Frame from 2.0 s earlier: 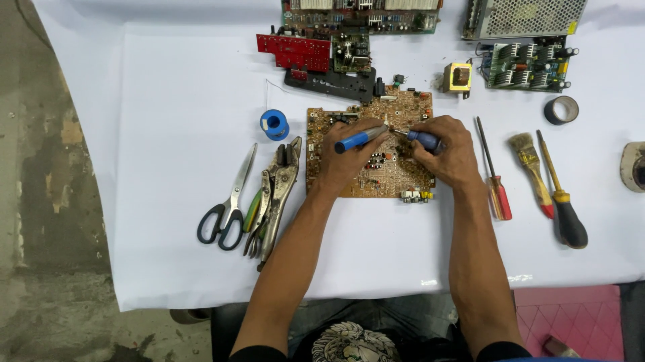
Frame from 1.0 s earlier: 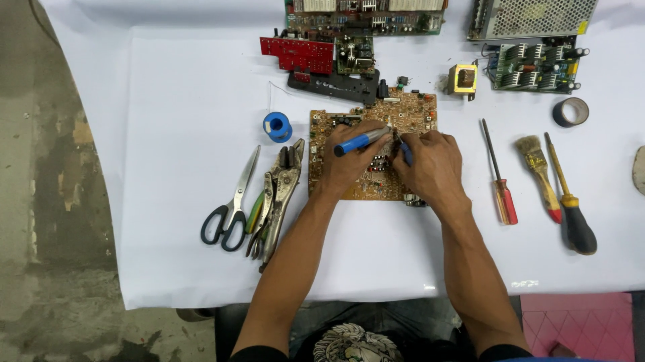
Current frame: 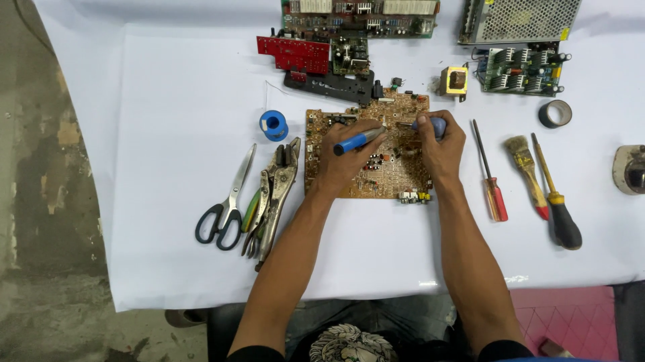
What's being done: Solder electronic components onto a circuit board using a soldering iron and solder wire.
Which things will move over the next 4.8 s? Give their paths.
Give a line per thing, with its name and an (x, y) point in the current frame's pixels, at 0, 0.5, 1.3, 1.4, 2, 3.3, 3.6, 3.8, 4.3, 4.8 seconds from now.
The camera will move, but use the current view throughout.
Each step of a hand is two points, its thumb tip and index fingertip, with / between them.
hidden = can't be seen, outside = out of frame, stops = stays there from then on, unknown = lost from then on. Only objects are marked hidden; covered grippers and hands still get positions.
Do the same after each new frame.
blue-handled soldering iron: (427, 126) (420, 126) (420, 126) (421, 126) (426, 120) (422, 117) (417, 125) (420, 126) (407, 128) (427, 132)
left hand: (385, 135)/(383, 126) (385, 136)/(383, 127) (387, 137)/(385, 127) (387, 137)/(385, 127) (383, 133)/(381, 124) (379, 128)/(371, 120) (377, 127)/(370, 119) (377, 127)/(370, 120) stops
right hand: (419, 115)/(419, 119) (415, 113)/(415, 125) (414, 115)/(415, 123) (414, 115)/(414, 124) (417, 115)/(422, 112) (411, 118)/(422, 111) (406, 122)/(415, 116) (408, 124)/(416, 118) (396, 128)/(405, 119) (418, 128)/(425, 123)

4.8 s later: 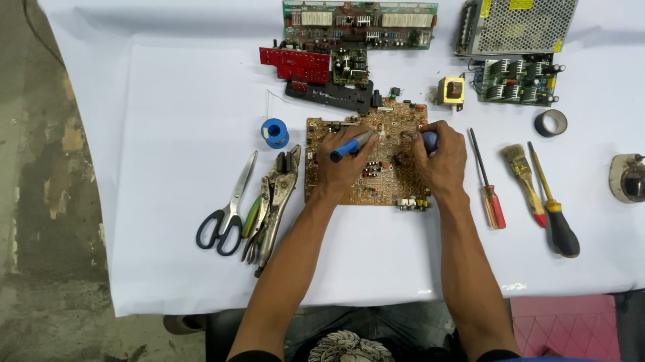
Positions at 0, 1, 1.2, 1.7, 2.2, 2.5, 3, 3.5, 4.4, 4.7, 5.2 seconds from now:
blue-handled soldering iron: (425, 140) (408, 145) (407, 145) (410, 145) (415, 145) (419, 143) (428, 141) (448, 139) (455, 140) (461, 139) (422, 143)
right hand: (416, 136)/(423, 132) (398, 143)/(402, 139) (398, 141)/(404, 136) (400, 142)/(406, 138) (404, 142)/(409, 136) (410, 142)/(415, 140) (419, 136)/(421, 135) (441, 131)/(441, 135) (449, 131)/(449, 134) (460, 128)/(455, 132) (418, 137)/(418, 138)

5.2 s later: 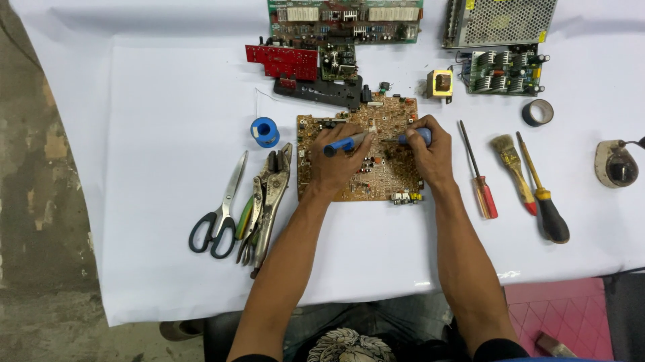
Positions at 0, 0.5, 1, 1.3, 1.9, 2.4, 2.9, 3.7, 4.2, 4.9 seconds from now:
blue and silver desoldering pump: (346, 144) (347, 145) (343, 144) (343, 135) (338, 124) (332, 125) (333, 126) (326, 125) (325, 128) (315, 122)
blue-handled soldering iron: (412, 137) (416, 132) (408, 139) (400, 143) (394, 145) (392, 149) (386, 150) (382, 148) (379, 150) (373, 138)
left hand: (372, 134)/(364, 133) (374, 137)/(364, 134) (368, 132)/(361, 133) (368, 141)/(359, 144) (362, 141)/(350, 145) (360, 139)/(348, 143) (361, 138)/(350, 143) (357, 140)/(348, 140) (355, 136)/(345, 141) (351, 135)/(343, 136)
right hand: (408, 131)/(408, 132) (404, 128)/(410, 127) (398, 134)/(402, 135) (391, 139)/(396, 137) (380, 145)/(384, 142) (376, 149)/(382, 147) (371, 150)/(378, 146) (367, 147)/(374, 145) (365, 150)/(373, 146) (354, 137)/(366, 131)

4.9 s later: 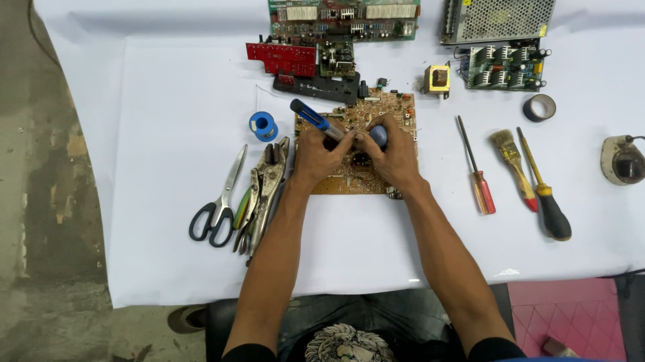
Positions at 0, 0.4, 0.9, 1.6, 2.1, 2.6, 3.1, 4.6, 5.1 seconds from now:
blue and silver desoldering pump: (319, 121) (321, 122) (317, 122) (319, 122) (317, 121) (318, 126) (324, 136) (327, 137) (335, 146)
blue-handled soldering iron: (375, 136) (378, 144) (385, 140) (374, 144) (376, 138) (387, 135) (380, 137) (381, 130) (387, 127)
right hand: (356, 136)/(369, 129) (362, 144)/(375, 136) (366, 138)/(376, 134) (360, 144)/(370, 137) (357, 138)/(369, 131) (373, 131)/(383, 127) (368, 136)/(377, 129) (370, 131)/(380, 120) (377, 126)/(385, 118)

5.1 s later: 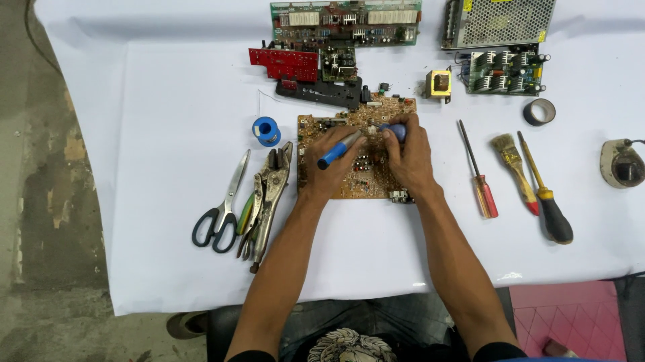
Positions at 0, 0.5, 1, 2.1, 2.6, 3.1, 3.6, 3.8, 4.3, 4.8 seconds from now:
blue and silver desoldering pump: (340, 150) (346, 153) (346, 153) (325, 145) (315, 147) stops
blue-handled soldering iron: (391, 131) (387, 133) (385, 133) (380, 130) (379, 130) (374, 128) (369, 131) (358, 142) (367, 134) (365, 137)
left hand: (362, 137)/(358, 130) (367, 137)/(362, 130) (367, 138)/(361, 132) (346, 128)/(341, 129) (341, 122)/(336, 123) (345, 124)/(336, 125) (339, 121)/(330, 123) stops
right hand: (381, 130)/(389, 122) (380, 135)/(387, 126) (378, 137)/(386, 126) (369, 135)/(377, 122) (367, 135)/(377, 122) (364, 132)/(372, 119) (359, 138)/(368, 122) (353, 150)/(355, 134) (356, 141)/(363, 126) (355, 146)/(361, 130)

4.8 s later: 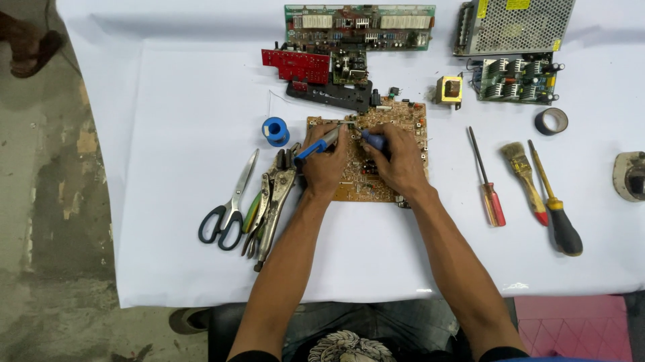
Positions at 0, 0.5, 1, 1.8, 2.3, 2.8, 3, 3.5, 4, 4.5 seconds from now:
blue and silver desoldering pump: (319, 145) (320, 143) (317, 143) (317, 143) (319, 131) (317, 135) (322, 137) (314, 160) (324, 163) (324, 167)
left hand: (344, 124)/(338, 126) (345, 126)/(339, 127) (344, 127)/(338, 129) (348, 128)/(341, 129) (347, 127)/(339, 128) (347, 129)/(340, 131) (348, 128)/(340, 130) (340, 140)/(334, 143) stops
right hand: (362, 149)/(369, 132) (366, 145)/(375, 129) (365, 146)/(370, 131) (368, 147)/(372, 131) (364, 146)/(367, 132) (367, 146)/(370, 132) (366, 144)/(370, 129) (369, 136)/(375, 122) (362, 143)/(367, 129) (357, 138)/(362, 125)

